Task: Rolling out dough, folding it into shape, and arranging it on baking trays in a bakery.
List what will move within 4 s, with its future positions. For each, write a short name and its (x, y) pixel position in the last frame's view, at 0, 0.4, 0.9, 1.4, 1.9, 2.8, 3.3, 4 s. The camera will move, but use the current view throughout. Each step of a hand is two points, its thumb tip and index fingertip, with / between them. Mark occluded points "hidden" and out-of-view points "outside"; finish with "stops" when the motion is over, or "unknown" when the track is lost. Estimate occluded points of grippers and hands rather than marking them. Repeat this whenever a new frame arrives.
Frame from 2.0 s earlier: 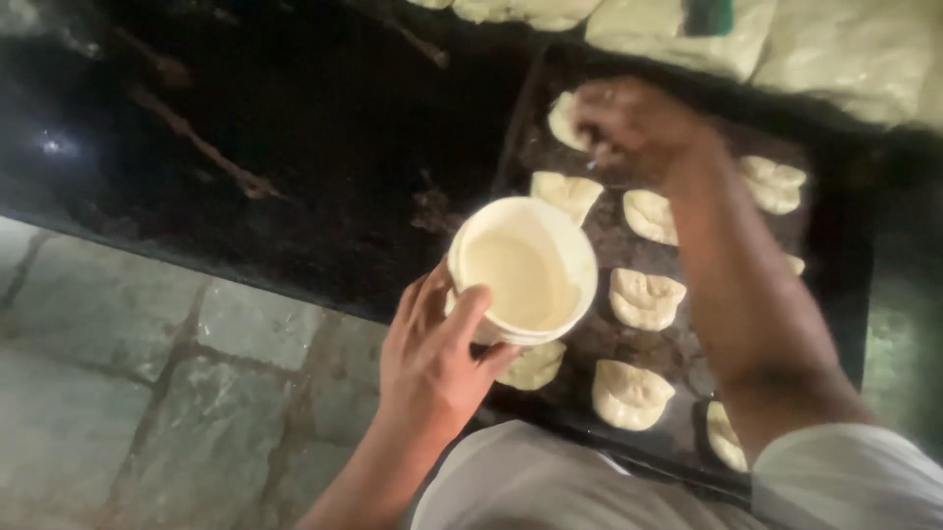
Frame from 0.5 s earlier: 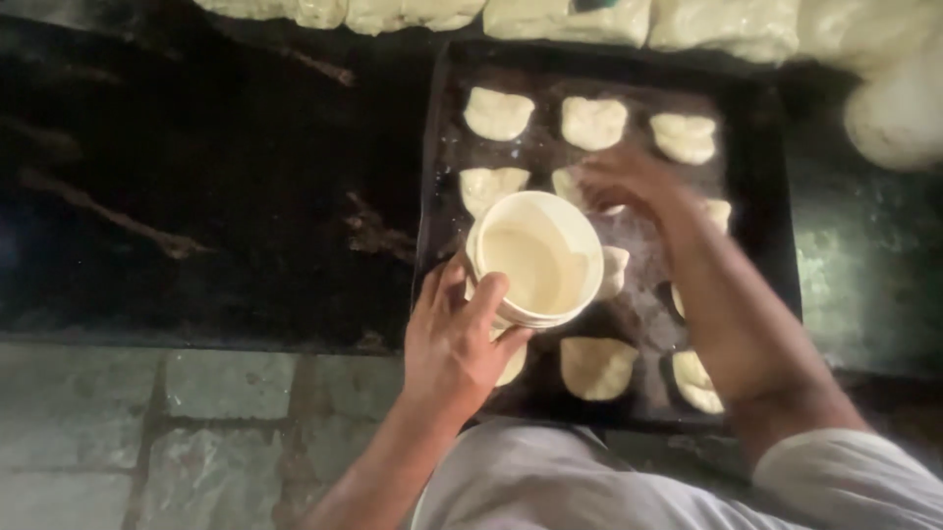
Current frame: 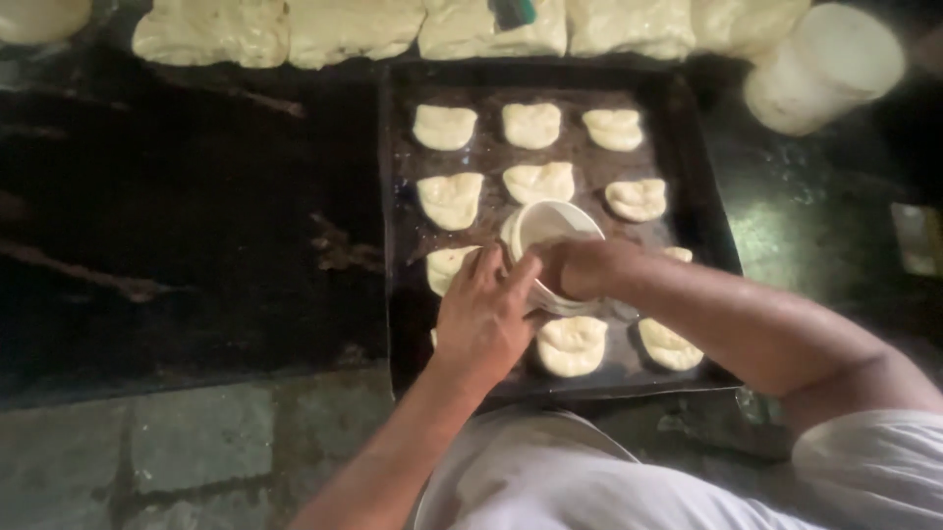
small white plastic tub: (556, 253) (585, 194) (552, 232) (608, 295) (542, 313) (515, 335) (439, 348) (449, 347)
left hand: (545, 316)/(533, 265) (572, 264)/(557, 210) (550, 306)/(533, 247) (589, 354)/(589, 299) (532, 381)/(511, 330) (506, 413)/(487, 359) (443, 419)/(407, 375) (455, 425)/(420, 378)
right hand: (544, 286)/(525, 274) (659, 58)/(649, 78) (636, 172)/(627, 173) (602, 302)/(596, 303) (686, 270)/(677, 276) (561, 269)/(557, 271) (553, 332)/(547, 333) (466, 284)/(460, 284)

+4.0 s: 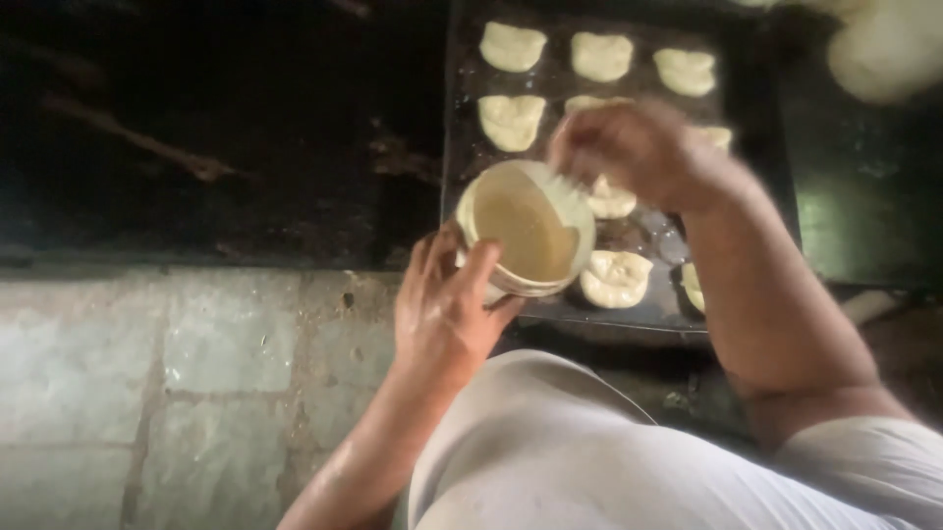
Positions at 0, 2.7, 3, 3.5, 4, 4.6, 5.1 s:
dark baking tray with folded dough pieces: (611, 159) (580, 157) (623, 185) (426, 435) (160, 431) outside outside
left hand: (519, 306)/(494, 252) (424, 265)/(404, 269) (482, 368)/(448, 358) outside outside outside outside
right hand: (552, 165)/(542, 170) (877, 192)/(876, 173) (736, 234)/(730, 215) unknown

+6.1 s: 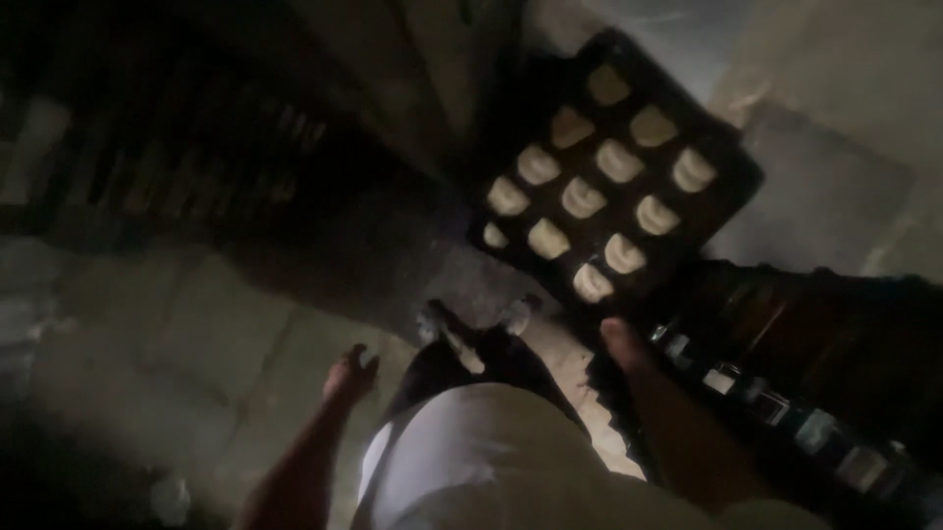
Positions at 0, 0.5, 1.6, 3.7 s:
left hand: (378, 358)/(363, 344) (360, 372)/(345, 355) (369, 374)/(366, 353) unknown
right hand: (608, 337)/(603, 332) (579, 321)/(580, 322) outside outside

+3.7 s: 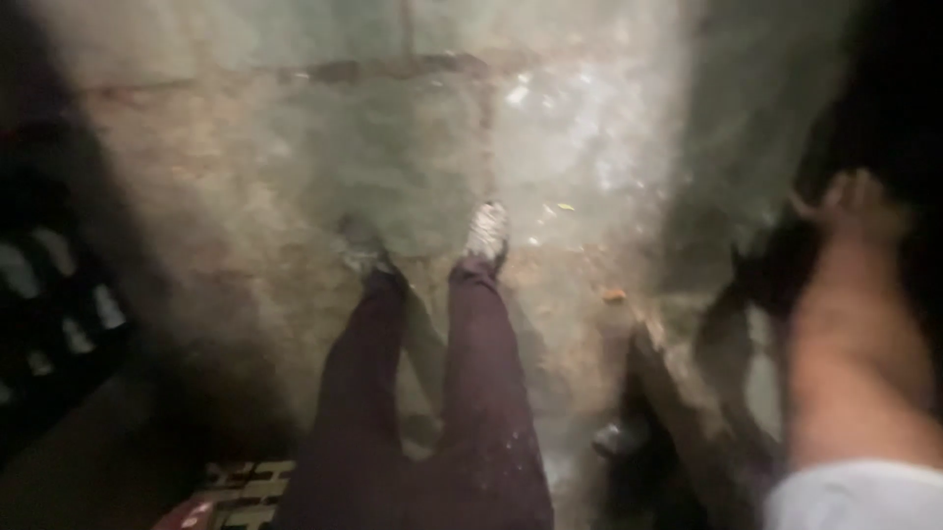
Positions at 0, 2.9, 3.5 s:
empty dark baking tray: hidden (497, 174) (125, 440)
right hand: (914, 200)/(873, 163) (606, 212)/(617, 201) (68, 520)/(28, 451)

